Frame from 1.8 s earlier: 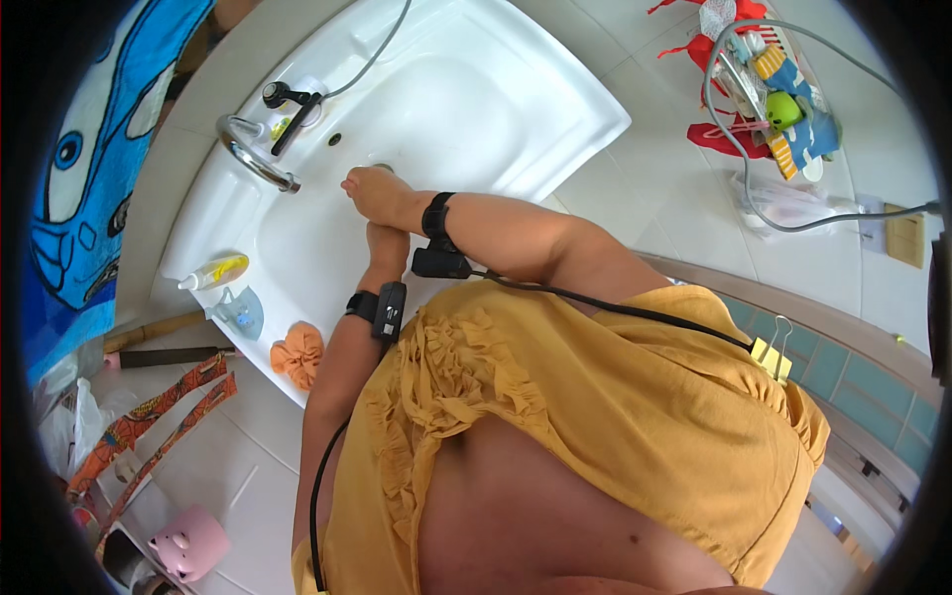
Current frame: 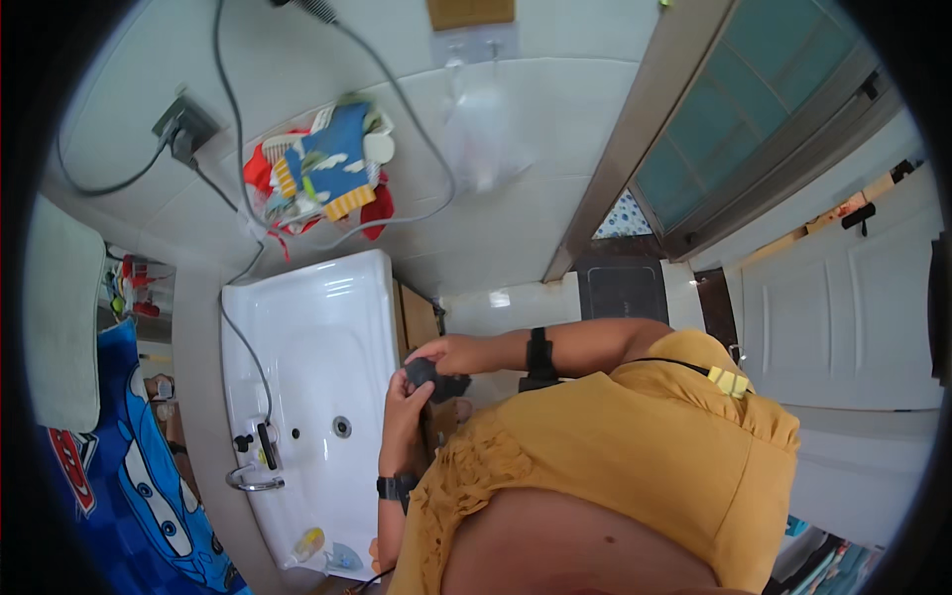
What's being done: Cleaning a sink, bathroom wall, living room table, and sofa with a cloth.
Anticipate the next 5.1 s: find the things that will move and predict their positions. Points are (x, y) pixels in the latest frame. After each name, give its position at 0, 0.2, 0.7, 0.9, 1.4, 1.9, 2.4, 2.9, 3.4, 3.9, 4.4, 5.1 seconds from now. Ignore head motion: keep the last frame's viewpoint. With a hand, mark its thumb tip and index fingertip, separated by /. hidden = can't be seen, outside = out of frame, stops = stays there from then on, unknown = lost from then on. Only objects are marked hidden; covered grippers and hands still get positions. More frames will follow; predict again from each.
dark gray cleaning cloth: (436, 379) (494, 342) (570, 288) (585, 250) (595, 237) (542, 69) (570, 164) (525, 117) (528, 46) (622, 233) (697, 209) (658, 123)
left hand: (429, 381)/(419, 367) (478, 336)/(476, 328) (541, 270)/(544, 259) (552, 241)/(556, 233) (583, 205)/(584, 199) (571, 100)/(580, 68) (568, 163)/(548, 141) (548, 136)/(545, 100) (554, 75)/(563, 34) (615, 216)/(618, 215) (698, 205)/(691, 210) (659, 137)/(653, 144)
right hand: (430, 374)/(406, 367) (506, 340)/(482, 318) (585, 275)/(584, 275) (607, 237)/(604, 242) (603, 209)/(588, 196) (658, 205)/(647, 200) (658, 211)/(647, 206) (644, 201)/(631, 197) (635, 199)/(621, 194) (669, 211)/(658, 208) (712, 205)/(709, 213) (666, 115)/(655, 108)

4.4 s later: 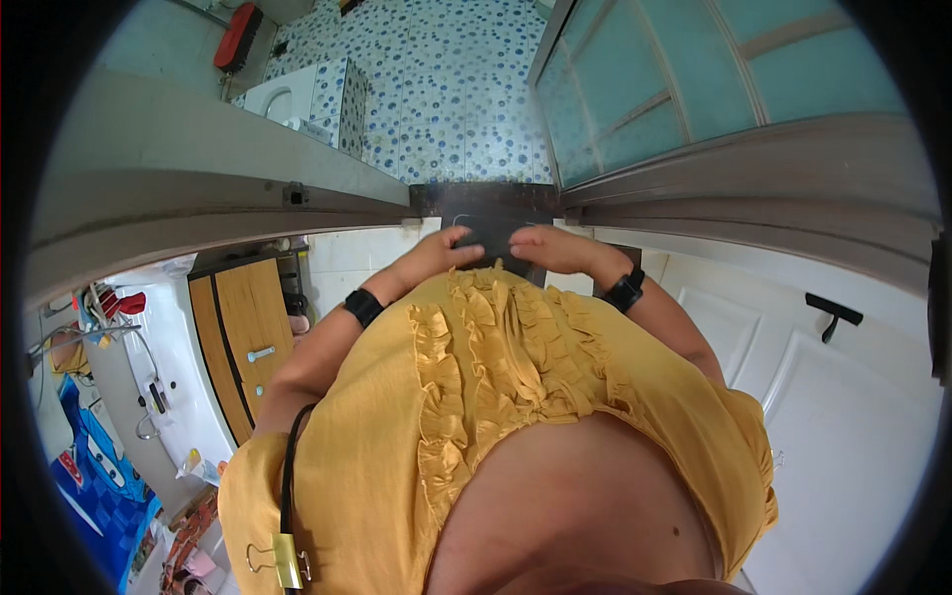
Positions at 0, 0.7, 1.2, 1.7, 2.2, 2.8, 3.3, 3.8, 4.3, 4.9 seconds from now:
dark gray cleaning cloth: (488, 244) (478, 92) (402, 59) (362, 14) (276, 35) (158, 87) (70, 202) (52, 240) hidden hidden
left hand: (483, 243)/(485, 239) (466, 119)/(461, 125) (400, 69)/(405, 73) (367, 3)/(371, 8) (284, 28)/(286, 27) (195, 104)/(188, 113) (172, 130)/(160, 134) (180, 141)/(165, 141) (147, 144)/(124, 144) (141, 110)/(114, 153)
right hand: (516, 244)/(517, 249) (497, 78)/(477, 67) (411, 55)/(409, 72) (351, 20)/(345, 37) (265, 48)/(265, 64) (145, 100)/(138, 115) (87, 200)/(69, 213) (45, 253)/(49, 258) unknown

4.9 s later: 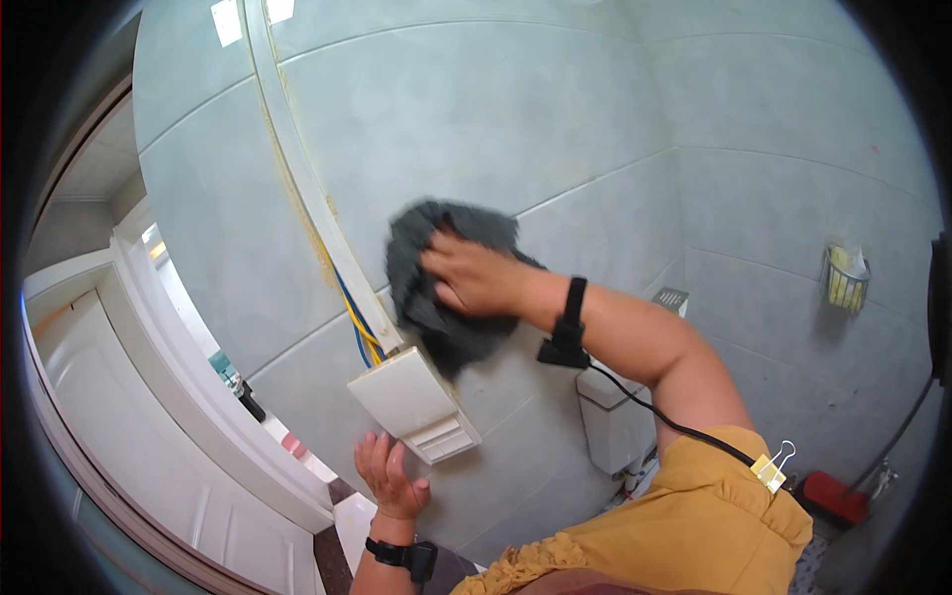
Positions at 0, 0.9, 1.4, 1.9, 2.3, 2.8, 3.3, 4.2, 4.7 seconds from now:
dark gray cleaning cloth: (451, 280) (490, 224) (511, 155) (622, 117) (519, 308) (545, 316) (425, 574) (253, 238) (324, 392)
left hand: (425, 475)/(398, 440) (429, 474)/(398, 442) (428, 484)/(394, 451) (441, 476)/(407, 442) (440, 470)/(406, 440) (423, 518)/(407, 494) (426, 554)/(431, 530) (238, 222)/(241, 190) unknown
right hand: (435, 282)/(415, 253) (481, 209)/(467, 184) (483, 159)/(484, 144) (575, 101)/(576, 87) (503, 295)/(492, 263) (527, 313)/(525, 295) (449, 559)/(433, 544) (462, 534)/(449, 530) (504, 516)/(494, 514)

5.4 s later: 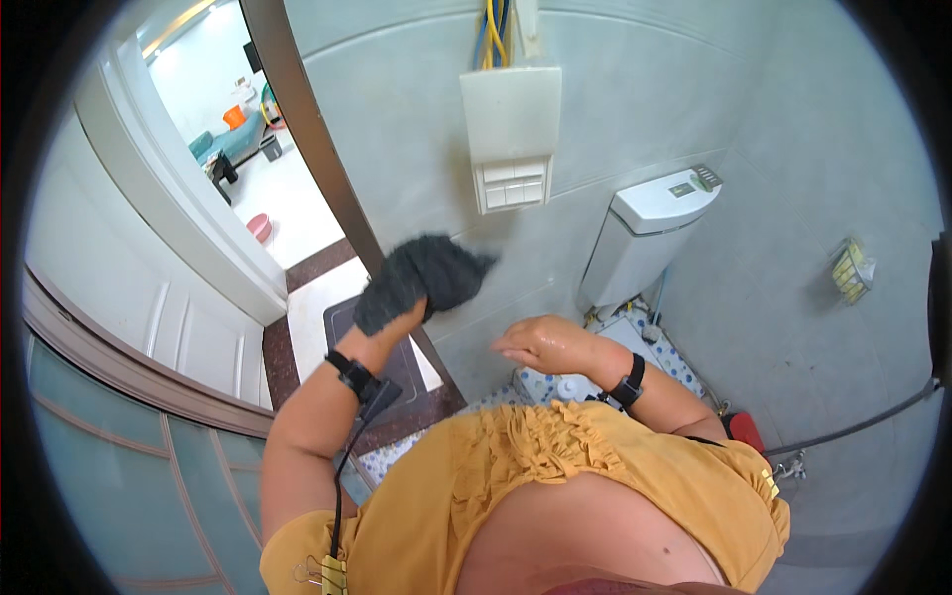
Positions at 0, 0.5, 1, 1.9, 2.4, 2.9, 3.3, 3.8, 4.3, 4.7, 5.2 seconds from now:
dark gray cleaning cloth: (425, 280) (382, 113) (454, 283) (358, 119) (404, 242) (392, 304) (481, 345) (615, 115) (664, 100) (508, 381) (379, 392)
left hand: (420, 275)/(422, 258) (366, 75)/(365, 74) (449, 280)/(455, 266) (381, 123)/(387, 115) (428, 251)/(411, 222) (427, 298)/(414, 275) (470, 359)/(468, 342) (440, 268)/(445, 243) (450, 257)/(450, 233) (414, 366)/(415, 359) (336, 409)/(332, 394)
right hand: (509, 351)/(498, 346) (505, 346)/(495, 340) (500, 364)/(491, 359) (398, 214)/(410, 141) (399, 235)/(404, 160) (447, 310)/(439, 251) (491, 312)/(468, 325) (574, 155)/(580, 121) (621, 103)/(630, 85) (505, 360)/(510, 357) (347, 386)/(354, 385)

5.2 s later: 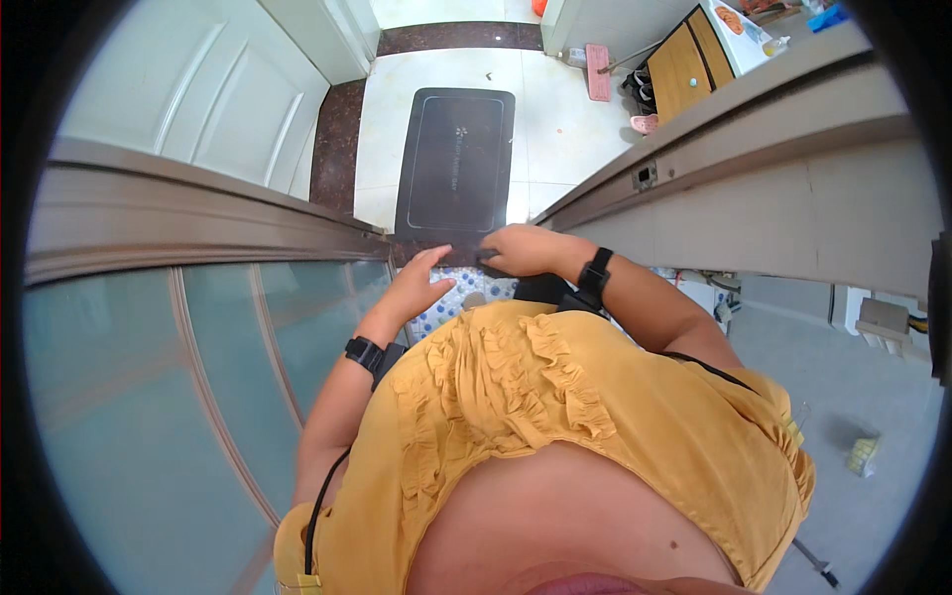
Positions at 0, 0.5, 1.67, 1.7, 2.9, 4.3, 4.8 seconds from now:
dark gray cleaning cloth: (528, 283) (403, 161) outside outside outside outside outside
left hand: (454, 278)/(450, 249) (397, 134)/(402, 128) outside outside outside outside outside
right hand: (487, 257)/(490, 252) (389, 127)/(393, 114) outside outside outside outside outside

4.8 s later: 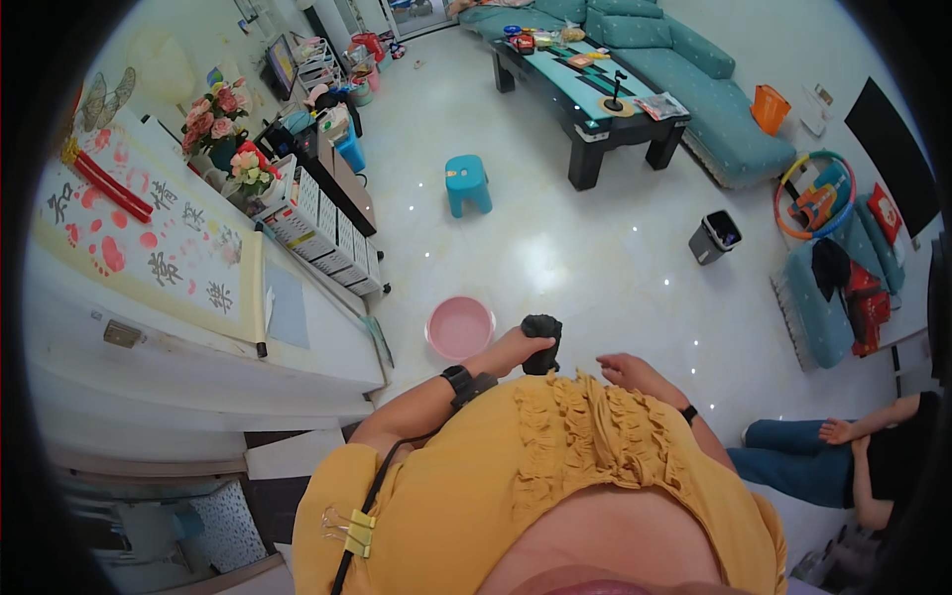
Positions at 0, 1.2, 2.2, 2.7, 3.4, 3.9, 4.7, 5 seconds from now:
dark gray cleaning cloth: (541, 341) (593, 335) (572, 220) (572, 164) (556, 104) (546, 77) (574, 94) (575, 92)
left hand: (551, 337)/(552, 334) (583, 325)/(589, 311) (573, 219)/(572, 212) (563, 159)/(567, 160) (506, 99)/(509, 105) (499, 76)/(501, 82) (511, 72)/(512, 76) (525, 76)/(525, 74)
right hand: (603, 370)/(600, 355) (606, 324)/(596, 321) (590, 212)/(578, 227) (581, 158)/(573, 162) (560, 97)/(557, 102) (546, 74)/(543, 77) (563, 94)/(576, 93) (559, 96)/(569, 89)

